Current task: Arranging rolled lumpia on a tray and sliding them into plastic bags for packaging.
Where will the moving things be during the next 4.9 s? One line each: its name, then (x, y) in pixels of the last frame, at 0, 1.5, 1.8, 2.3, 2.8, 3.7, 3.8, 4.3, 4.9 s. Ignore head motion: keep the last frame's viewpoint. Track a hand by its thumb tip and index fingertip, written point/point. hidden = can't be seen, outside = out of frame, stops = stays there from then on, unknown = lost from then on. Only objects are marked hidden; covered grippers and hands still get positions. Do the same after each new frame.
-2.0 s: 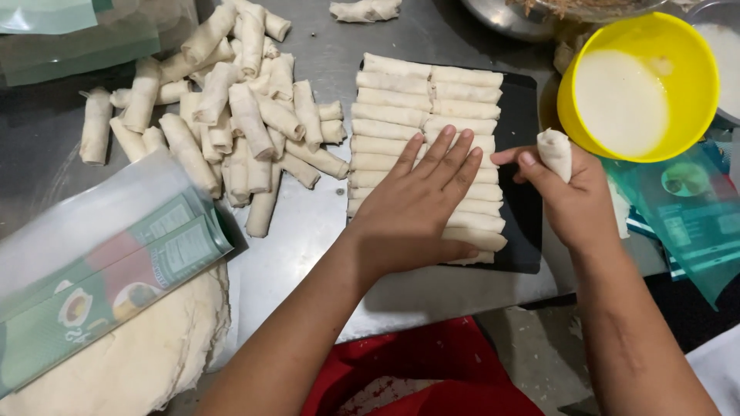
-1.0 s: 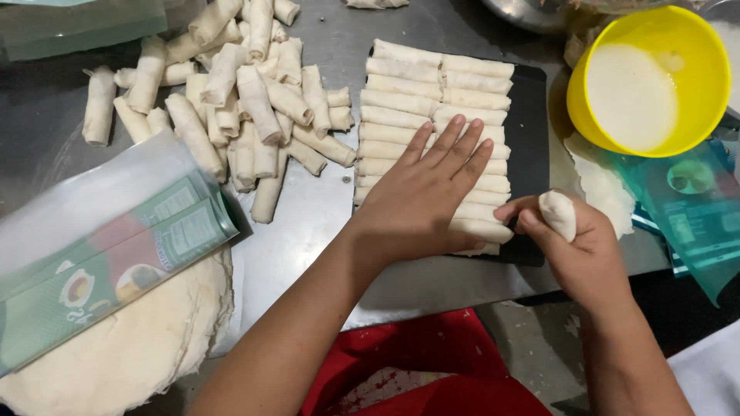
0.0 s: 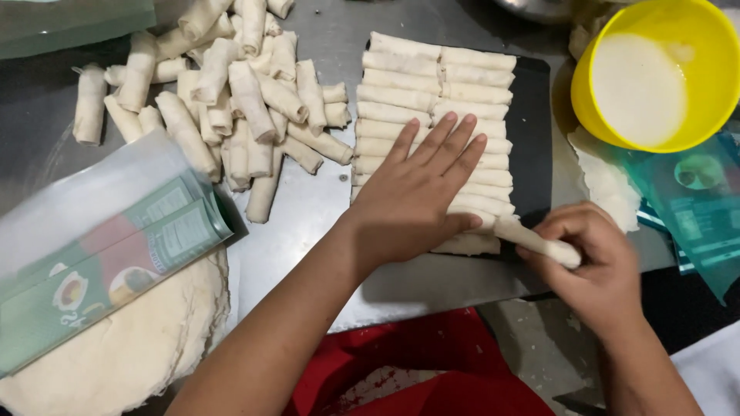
clear plastic bag with green label: hidden hidden hidden hidden (81, 198) (349, 205) (366, 193) (385, 228) (454, 166)
left hand: (485, 220)/(487, 137) (426, 249)/(425, 150) (444, 267)/(433, 168) (389, 290)/(381, 175) (76, 223)/(69, 215) (331, 298)/(315, 337) (325, 288)/(329, 317) (241, 280)/(265, 222) (600, 360)/(661, 258)
right hand: (526, 248)/(539, 244) (439, 249)/(438, 202) (447, 265)/(447, 219) (465, 296)/(464, 242) unknown

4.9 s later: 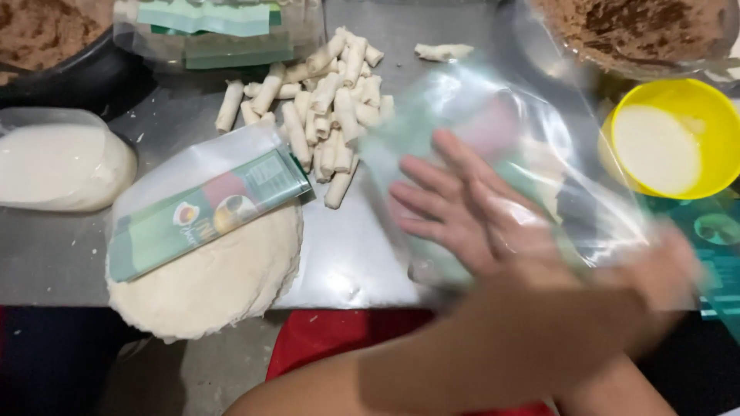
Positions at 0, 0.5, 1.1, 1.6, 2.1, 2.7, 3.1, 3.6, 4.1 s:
black tray: (520, 220) (520, 220) (520, 220) (509, 236) (505, 234) (499, 238) (497, 229) stops
stacked batch of lumpia: (503, 208) (503, 208) (503, 208) (498, 229) (494, 222) (487, 232) (486, 223) stops
clear plastic bag with green label: (497, 173) (464, 190) (470, 193) (426, 160) (413, 187) (340, 130) (342, 122) (362, 148) (381, 143)
left hand: (603, 331)/(650, 251) (363, 195)/(328, 144) (463, 213)/(473, 200) (426, 226)/(438, 134) (520, 282)/(512, 218) (339, 198)/(377, 145) (398, 163)/(431, 112) (433, 196)/(473, 160) (397, 237)/(421, 196)
right hand: (471, 185)/(474, 153) (541, 120)/(503, 127) (524, 282)/(501, 247) (506, 134)/(516, 123) (474, 130)/(489, 148) (462, 154)/(481, 144) (468, 156)/(486, 138) (469, 155)/(476, 126) (472, 156)/(482, 133)

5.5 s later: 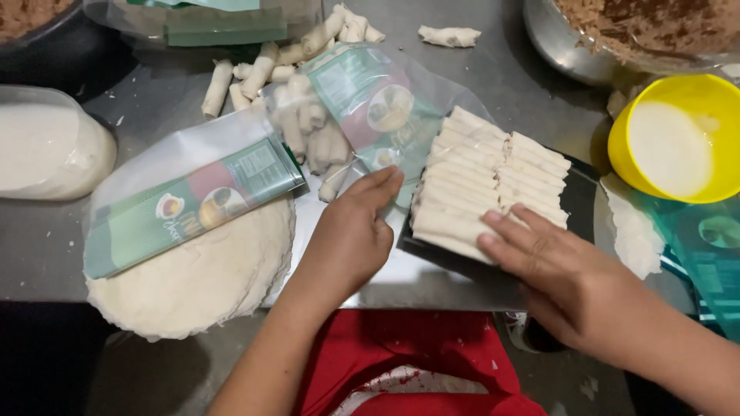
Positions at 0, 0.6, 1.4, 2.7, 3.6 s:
black tray: (503, 208) (497, 172) (487, 205) (462, 304) (463, 304)
stacked batch of lumpia: (495, 187) (473, 141) (471, 186) (458, 263) (464, 266)
clear plastic bag with green label: (382, 121) (386, 112) (399, 141) (450, 195) (461, 239)
left hand: (373, 227)/(402, 174) (499, 208)/(526, 133) (462, 273)/(379, 221) (364, 292)/(343, 251) (350, 316)/(364, 300)
right hand: (524, 291)/(482, 242) (483, 246)/(472, 157) (513, 154)/(532, 109) (576, 287)/(560, 248) (612, 332)/(561, 291)

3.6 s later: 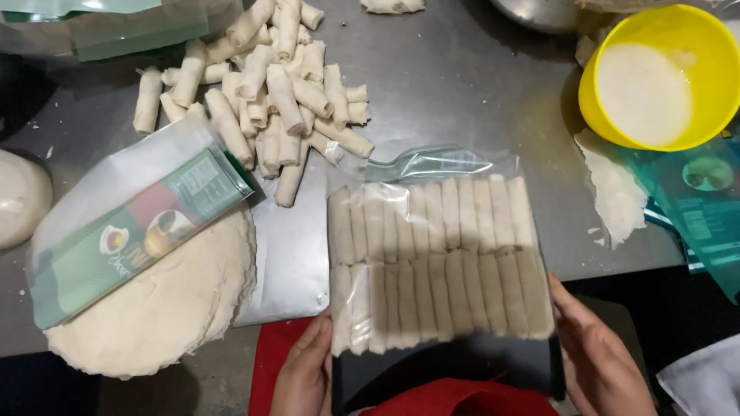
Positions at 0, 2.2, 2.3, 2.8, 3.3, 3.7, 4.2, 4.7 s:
black tray: (445, 295) hidden (146, 68) (181, 184) stops
stacked batch of lumpia: (437, 260) (515, 197) (502, 200) (482, 207) (495, 274) (497, 261) (508, 93) outside
clear plastic bag with green label: (430, 231) (529, 192) (516, 195) (489, 200) (495, 265) (491, 257) (505, 96) outside
crumpled lumpia roll: (393, 5) (393, 5) (393, 5) (393, 5) (393, 5) (371, 3) (373, 56) (357, 29)
handful of lumpia rolls: hidden hidden hidden (340, 114) (340, 114) (340, 114) (340, 114) (375, 113)
left hand: (329, 326)/(345, 304) (425, 226)/(388, 176) (423, 232)/(385, 168) (436, 238)/(420, 186) (400, 35)/(386, 7) (364, 8)/outside (358, 71)/(363, 54) (394, 119)/(407, 83)

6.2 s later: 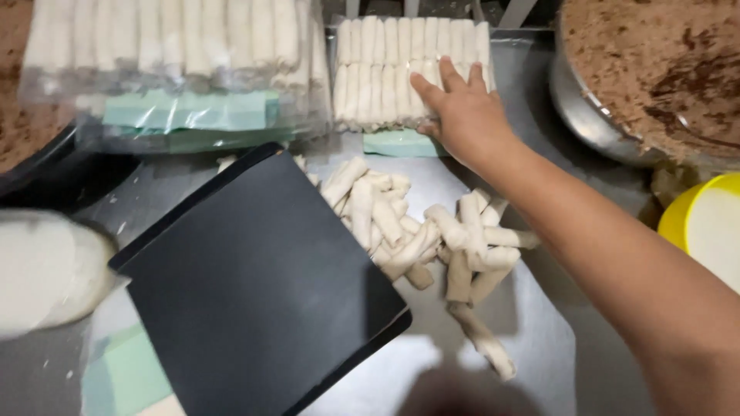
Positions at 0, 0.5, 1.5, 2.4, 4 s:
black tray: (260, 283) (260, 283) (256, 308) outside (218, 408)
stacked batch of lumpia: (412, 73) (403, 68) (419, 103) stops
clear plastic bag with green label: (412, 84) (401, 79) (418, 110) stops
right hand: (422, 127)/(416, 77) (414, 130)/(404, 67) (355, 239)/(361, 237) (560, 255)/(560, 240) (493, 326)/(464, 293)

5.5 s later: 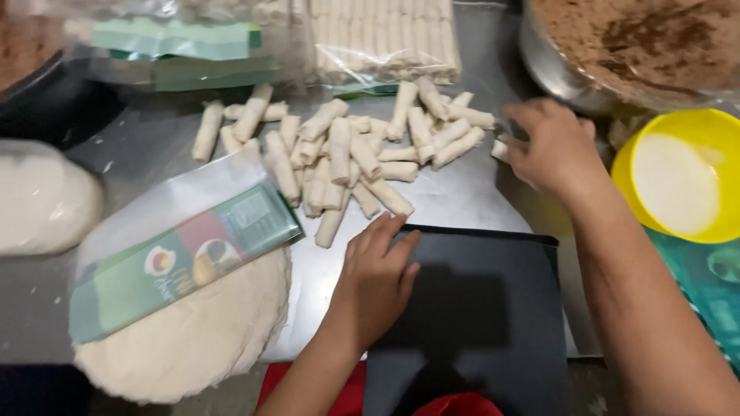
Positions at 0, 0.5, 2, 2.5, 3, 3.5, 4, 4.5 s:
lumpia roll: (504, 150) (445, 160) (424, 266) (425, 265) (416, 268) (432, 261) (425, 259) hidden
lumpia roll: (390, 196) (390, 196) (426, 247) (422, 246) (431, 246) (430, 244) (429, 241) hidden
lumpia roll: (393, 171) (393, 171) (393, 171) (385, 175) (438, 266) (422, 279) (423, 276) (422, 270)
lumpia roll: (340, 150) (340, 150) (340, 150) (340, 150) (340, 150) (340, 150) (340, 150) (354, 171)
left hand: (416, 264)/(417, 234) (417, 256)/(401, 219) (398, 274)/(416, 231) (415, 270)/(413, 230) (415, 271)/(417, 234) (396, 317)/(429, 234) (418, 284)/(419, 234) (414, 281)/(412, 235)
right hand: (511, 151)/(507, 113) (454, 185)/(464, 144) (439, 273)/(450, 271) (400, 181)/(404, 178) (444, 289)/(454, 284) (441, 283)/(433, 283) (357, 180)/(365, 147) (386, 197)/(361, 155)

